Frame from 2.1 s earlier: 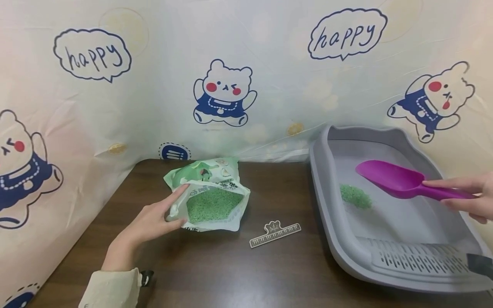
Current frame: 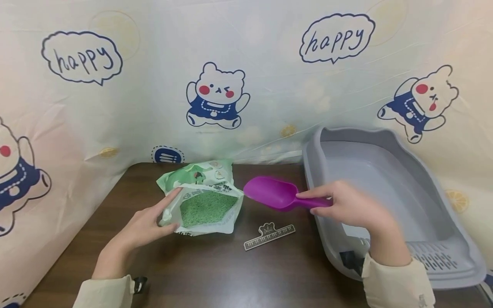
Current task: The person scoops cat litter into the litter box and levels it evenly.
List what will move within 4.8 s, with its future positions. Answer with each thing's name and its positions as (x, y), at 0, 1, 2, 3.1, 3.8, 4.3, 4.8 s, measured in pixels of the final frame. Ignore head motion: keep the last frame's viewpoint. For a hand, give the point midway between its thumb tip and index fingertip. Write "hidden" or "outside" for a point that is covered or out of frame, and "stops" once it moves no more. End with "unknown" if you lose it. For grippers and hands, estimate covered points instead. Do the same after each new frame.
purple plastic litter scoop: (279, 194) (245, 214) (231, 218) (218, 216) (212, 213) stops
right hand: (298, 207) (261, 222) (245, 223) (227, 222) (220, 220) stops

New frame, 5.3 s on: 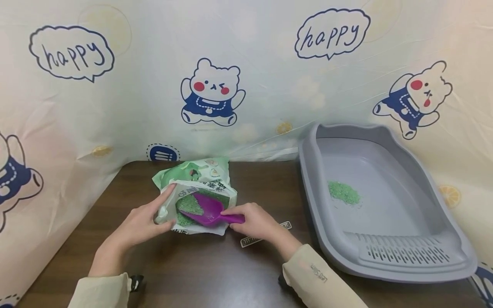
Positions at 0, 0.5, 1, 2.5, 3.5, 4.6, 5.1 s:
purple plastic litter scoop: (210, 211) (209, 208) (209, 207) (214, 211) (221, 196) (252, 168) (262, 167)
right hand: (218, 221) (220, 220) (224, 220) (233, 221) (241, 207) (272, 182) (282, 182)

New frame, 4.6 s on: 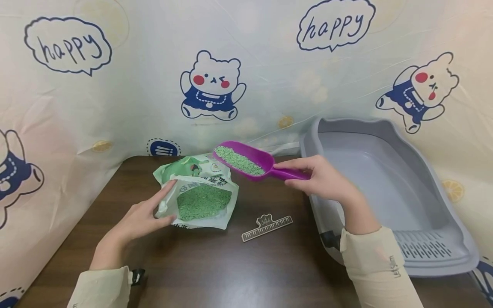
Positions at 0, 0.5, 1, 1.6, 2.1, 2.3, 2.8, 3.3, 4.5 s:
purple plastic litter scoop: (253, 163) (263, 163) (279, 162) (301, 160) (323, 160) (334, 161) (353, 164) (374, 165) (375, 177)
right hand: (273, 177) (283, 178) (299, 177) (322, 177) (344, 177) (355, 178) (373, 181) (392, 185) (394, 188)

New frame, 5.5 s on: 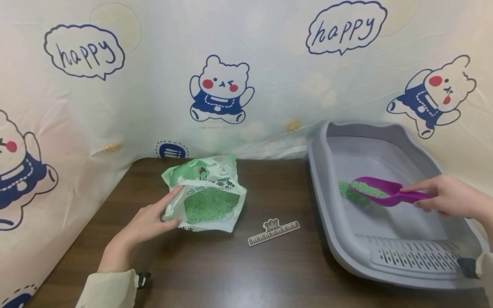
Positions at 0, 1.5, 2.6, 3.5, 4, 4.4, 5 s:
purple plastic litter scoop: (384, 192) (385, 204) (391, 202) (388, 182) (358, 181) (327, 177) (287, 189)
right hand: (402, 201) (400, 209) (414, 212) (410, 198) (380, 194) (346, 191) (306, 202)

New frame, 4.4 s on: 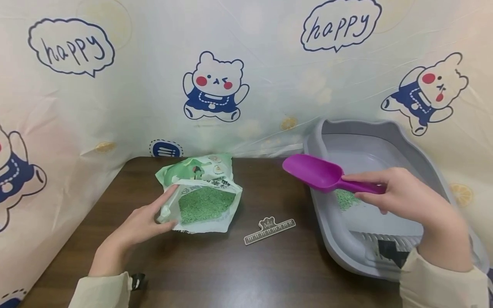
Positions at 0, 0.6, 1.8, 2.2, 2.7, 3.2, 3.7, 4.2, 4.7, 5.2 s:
purple plastic litter scoop: (323, 175) (282, 188) (239, 213) (236, 212) (231, 212) (229, 213) (224, 212) (218, 209) (214, 207) (210, 206)
right hand: (342, 188) (302, 201) (254, 220) (251, 219) (246, 218) (241, 217) (236, 217) (228, 216) (223, 215) (218, 213)

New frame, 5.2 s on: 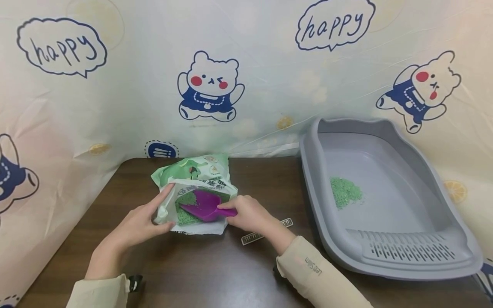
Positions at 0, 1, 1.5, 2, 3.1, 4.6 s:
right hand: (214, 214) (207, 213) (207, 213) (214, 217) (224, 221) (236, 222)

